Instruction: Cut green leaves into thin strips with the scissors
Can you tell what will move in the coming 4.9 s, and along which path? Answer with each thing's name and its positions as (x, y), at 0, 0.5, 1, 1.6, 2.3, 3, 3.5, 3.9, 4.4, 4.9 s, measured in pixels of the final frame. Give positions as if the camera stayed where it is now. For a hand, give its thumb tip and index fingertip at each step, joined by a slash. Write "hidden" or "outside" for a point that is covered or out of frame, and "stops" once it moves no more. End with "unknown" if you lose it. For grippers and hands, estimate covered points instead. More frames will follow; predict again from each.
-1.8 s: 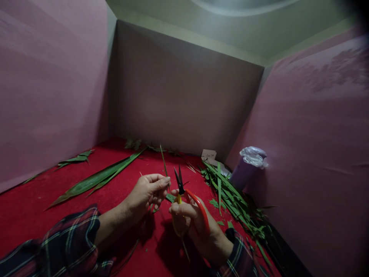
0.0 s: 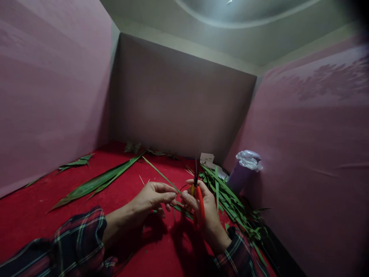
red and yellow handled scissors: (197, 189) (195, 190) (185, 195) (186, 194) (179, 202) stops
thin green leaf strip: (175, 189) (168, 190) (169, 191) (170, 192) (159, 174) (156, 170) (156, 170) (156, 169) stops
left hand: (176, 195)/(176, 194) (172, 186)/(167, 193) (172, 188)/(167, 196) (174, 188)/(169, 196) (162, 175)/(159, 179) (162, 173)/(157, 177) stops
right hand: (183, 191)/(189, 184) (181, 191)/(185, 186) (172, 203)/(177, 192) (173, 204)/(178, 192) (169, 213)/(175, 205) (171, 213)/(174, 211) (170, 213)/(175, 211) (170, 213)/(173, 208) (170, 210)/(175, 213) (170, 210)/(174, 211)

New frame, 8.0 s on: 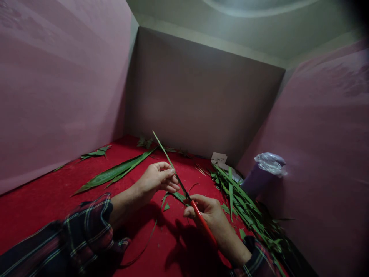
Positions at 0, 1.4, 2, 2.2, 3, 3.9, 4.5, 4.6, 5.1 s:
right hand: (182, 210)/(183, 210) (183, 210)/(182, 206) (183, 209)/(184, 209) (183, 209)/(182, 206) (181, 210)/(181, 204) stops

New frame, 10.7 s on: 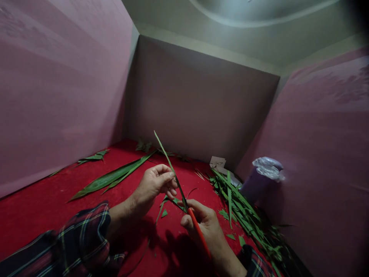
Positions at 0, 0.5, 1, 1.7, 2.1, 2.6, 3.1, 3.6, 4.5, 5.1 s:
right hand: (178, 218)/(178, 210) (178, 218)/(177, 210) (178, 218)/(176, 207) (180, 217)/(177, 205) (180, 216)/(177, 205) (180, 217)/(177, 205) (177, 217)/(178, 207) (178, 217)/(179, 205) (177, 216)/(179, 203) (178, 216)/(180, 202)

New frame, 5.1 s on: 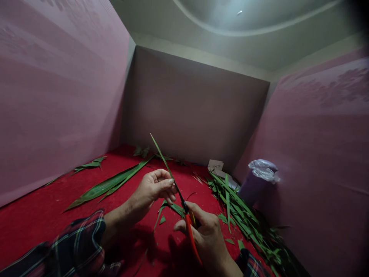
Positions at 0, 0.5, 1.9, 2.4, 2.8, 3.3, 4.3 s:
right hand: (176, 222)/(178, 207) (177, 222)/(178, 207) (178, 225)/(178, 211) (180, 225)/(177, 212) (182, 228)/(179, 212) (178, 224)/(179, 209) (177, 223)/(178, 206)

